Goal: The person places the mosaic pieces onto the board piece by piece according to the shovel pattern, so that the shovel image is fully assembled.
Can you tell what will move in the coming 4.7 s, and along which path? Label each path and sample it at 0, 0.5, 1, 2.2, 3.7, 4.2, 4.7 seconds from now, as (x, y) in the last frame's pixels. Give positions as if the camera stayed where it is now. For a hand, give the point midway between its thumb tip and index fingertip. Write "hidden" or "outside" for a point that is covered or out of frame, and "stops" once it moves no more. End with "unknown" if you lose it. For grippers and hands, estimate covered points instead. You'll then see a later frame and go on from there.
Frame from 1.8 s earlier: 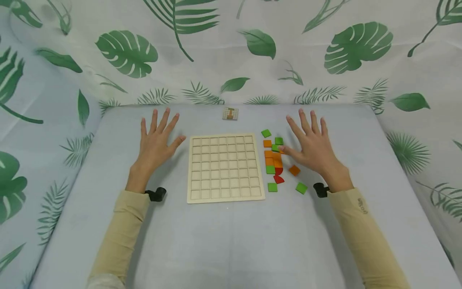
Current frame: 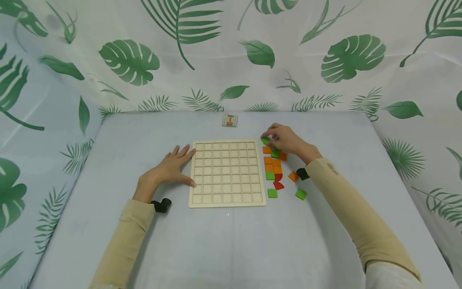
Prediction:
green square tile: (265, 140) (268, 140) (267, 141) (247, 142) (237, 145) stops
right hand: (271, 141) (275, 141) (274, 138) (257, 142) (245, 145) (251, 143) (260, 144)

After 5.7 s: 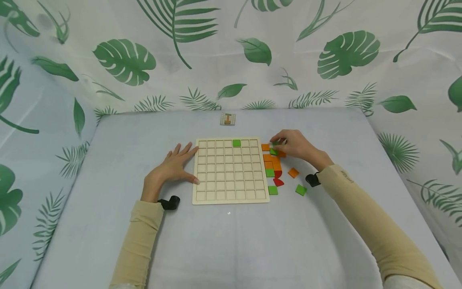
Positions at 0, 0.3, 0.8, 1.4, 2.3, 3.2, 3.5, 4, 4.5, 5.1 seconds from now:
green square tile: (275, 144) (276, 144) (277, 144) (273, 141) (258, 138) (240, 139) (238, 139) (232, 140) (229, 142) (228, 143)
right hand: (280, 145) (284, 143) (284, 144) (281, 140) (268, 138) (250, 139) (246, 139) (242, 140) (237, 141) (236, 143)

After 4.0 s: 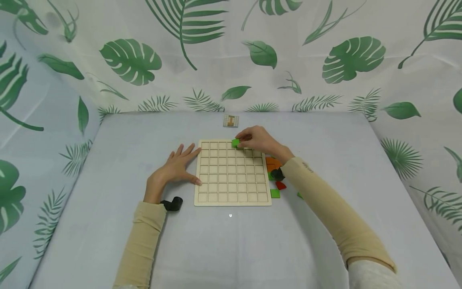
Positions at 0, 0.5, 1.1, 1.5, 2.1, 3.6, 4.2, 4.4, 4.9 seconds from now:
right hand: (245, 142) (240, 143) (239, 145) (241, 145) (253, 145) (283, 155) (282, 151) (283, 147) (279, 147)

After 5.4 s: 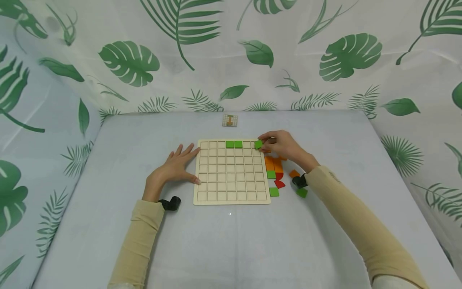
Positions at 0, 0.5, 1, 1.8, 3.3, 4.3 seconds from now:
green square tile: (258, 144) (246, 143) (236, 141) (222, 143) stops
right hand: (268, 143) (255, 142) (246, 141) (230, 142) (242, 141) (271, 146)

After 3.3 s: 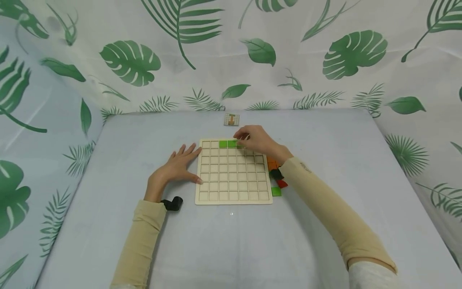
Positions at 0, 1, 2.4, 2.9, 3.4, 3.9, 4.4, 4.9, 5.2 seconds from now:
orange square tile: hidden (268, 148) (269, 146) (259, 144) (250, 144) (240, 146) (234, 149) stops
right hand: (244, 141) (273, 146) (277, 143) (268, 144) (259, 144) (249, 146) (243, 149) (240, 151) (240, 152)

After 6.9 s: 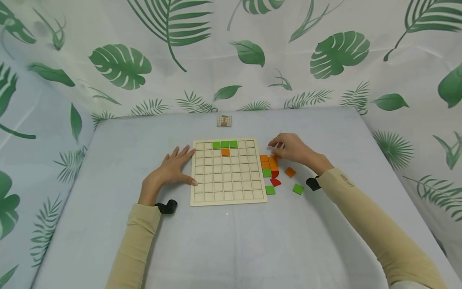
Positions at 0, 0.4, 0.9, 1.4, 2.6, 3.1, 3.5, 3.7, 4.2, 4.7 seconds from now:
orange square tile: (278, 154) (279, 153) (278, 152) (277, 149) (260, 149) (251, 151) (244, 153) (241, 154) (233, 157) (226, 158)
right hand: (278, 149) (285, 153) (285, 152) (284, 147) (270, 149) (260, 151) (254, 153) (250, 154) (242, 157) (235, 158)

